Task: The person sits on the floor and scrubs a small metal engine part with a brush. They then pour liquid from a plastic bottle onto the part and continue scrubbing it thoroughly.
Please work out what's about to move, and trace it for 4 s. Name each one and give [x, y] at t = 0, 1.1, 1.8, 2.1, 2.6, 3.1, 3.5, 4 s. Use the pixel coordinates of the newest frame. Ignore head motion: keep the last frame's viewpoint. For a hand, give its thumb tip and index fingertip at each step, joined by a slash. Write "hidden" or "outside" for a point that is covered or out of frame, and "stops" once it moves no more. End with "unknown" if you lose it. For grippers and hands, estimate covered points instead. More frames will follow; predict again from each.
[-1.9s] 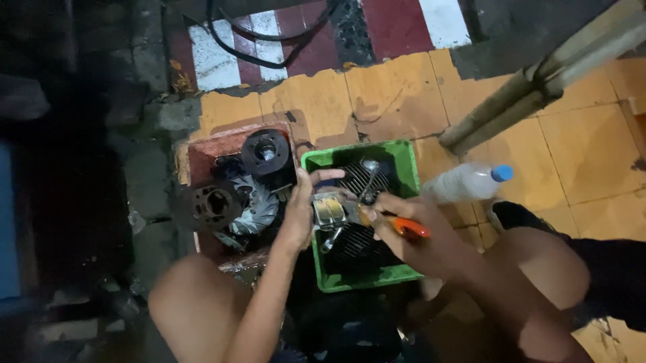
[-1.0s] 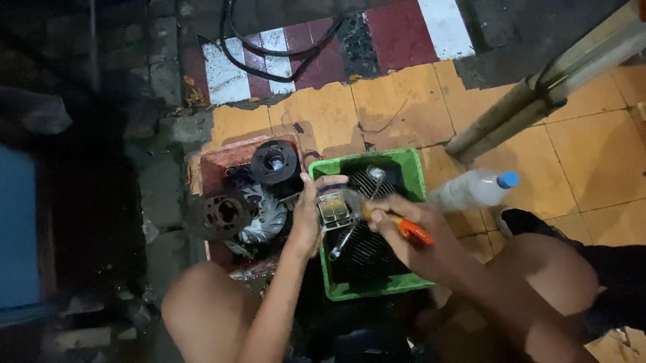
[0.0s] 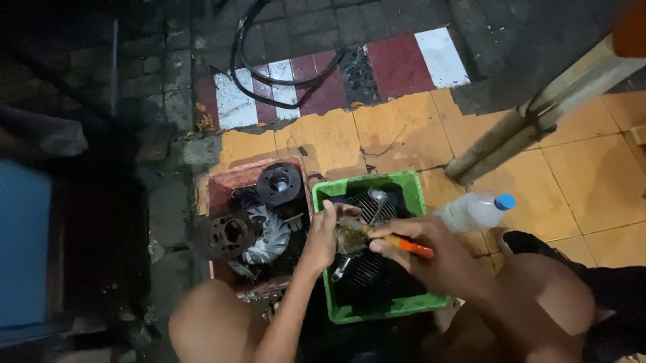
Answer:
left hand: [322, 198]/[362, 210] [318, 228]/[345, 198] [319, 244]/[321, 182] [319, 238]/[326, 181] [320, 228]/[328, 189] [321, 222]/[333, 184] [315, 227]/[330, 186] [318, 220]/[335, 186]
right hand: [375, 247]/[373, 246] [367, 243]/[365, 238] [366, 248]/[369, 252] [369, 238]/[372, 237] [368, 235]/[372, 233] [367, 233]/[372, 231] [360, 242]/[365, 247] [365, 241]/[368, 243]

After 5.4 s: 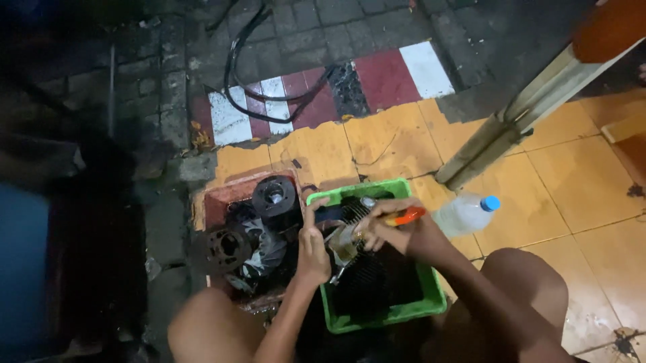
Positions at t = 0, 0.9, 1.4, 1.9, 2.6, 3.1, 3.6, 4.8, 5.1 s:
paintbrush with orange and yellow handle: [380, 224] [374, 224] [379, 230] [376, 228] [379, 233] [376, 235] [377, 232] [380, 242] [377, 236]
left hand: [309, 226]/[329, 189] [301, 223]/[325, 195] [304, 229]/[327, 202] [303, 224]/[325, 201] [313, 233]/[331, 205] [318, 228]/[332, 203] [322, 245]/[327, 209] [327, 263]/[313, 227] [313, 252]/[302, 220]
right hand: [365, 226]/[367, 228] [365, 233]/[365, 221] [369, 232]/[372, 226] [365, 228]/[371, 230] [366, 239]/[369, 236] [365, 241]/[371, 241] [363, 230]/[376, 235] [361, 248]/[373, 246] [370, 240]/[378, 236]

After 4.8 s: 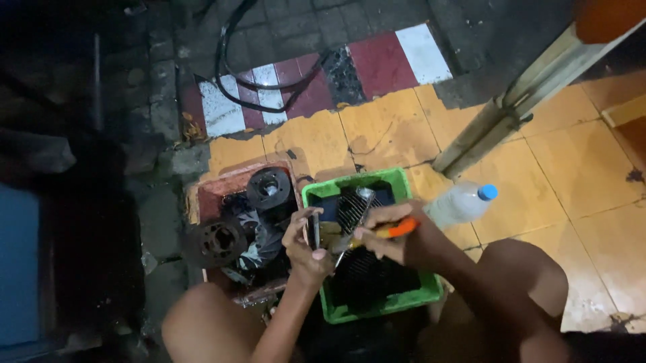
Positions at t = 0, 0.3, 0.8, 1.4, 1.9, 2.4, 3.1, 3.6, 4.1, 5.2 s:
paintbrush with orange and yellow handle: [373, 235] [371, 228] [363, 228] [359, 235] [351, 254] [342, 261] [340, 240] [346, 249] [361, 246] [359, 251]
small metal engine part (reed valve block): [324, 233] [324, 229] [318, 233] [320, 229] [317, 228] [314, 227] [302, 222] [312, 222] [327, 230] [330, 236]
left hand: [320, 258]/[306, 220] [306, 246]/[295, 213] [285, 215]/[322, 204] [284, 220]/[314, 203] [286, 221]/[311, 203] [283, 219]/[318, 205] [263, 217]/[284, 198] [277, 212]/[289, 195] [309, 214]/[319, 196] [307, 209]/[327, 195]
right hand: [354, 242]/[366, 239] [363, 233]/[372, 229] [348, 239]/[350, 233] [341, 241]/[346, 242] [335, 266]/[338, 262] [326, 270]/[336, 273] [335, 258]/[336, 253] [347, 253]/[346, 259] stops

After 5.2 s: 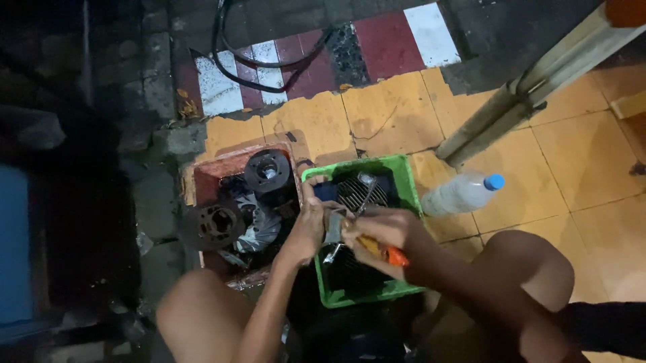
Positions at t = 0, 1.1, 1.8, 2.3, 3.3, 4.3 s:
paintbrush with orange and yellow handle: [363, 240] [381, 212] [380, 209] [385, 206] [382, 226] [370, 231]
left hand: [310, 195]/[331, 181] [326, 202]/[331, 173] [335, 232]/[324, 202] [344, 241]/[324, 207] [334, 254]/[316, 224] [293, 216]/[306, 198]
right hand: [350, 246]/[353, 248] [370, 220]/[373, 220] [370, 204]/[371, 208] [371, 210]/[375, 204] [365, 234]/[370, 234] [358, 233]/[360, 230]

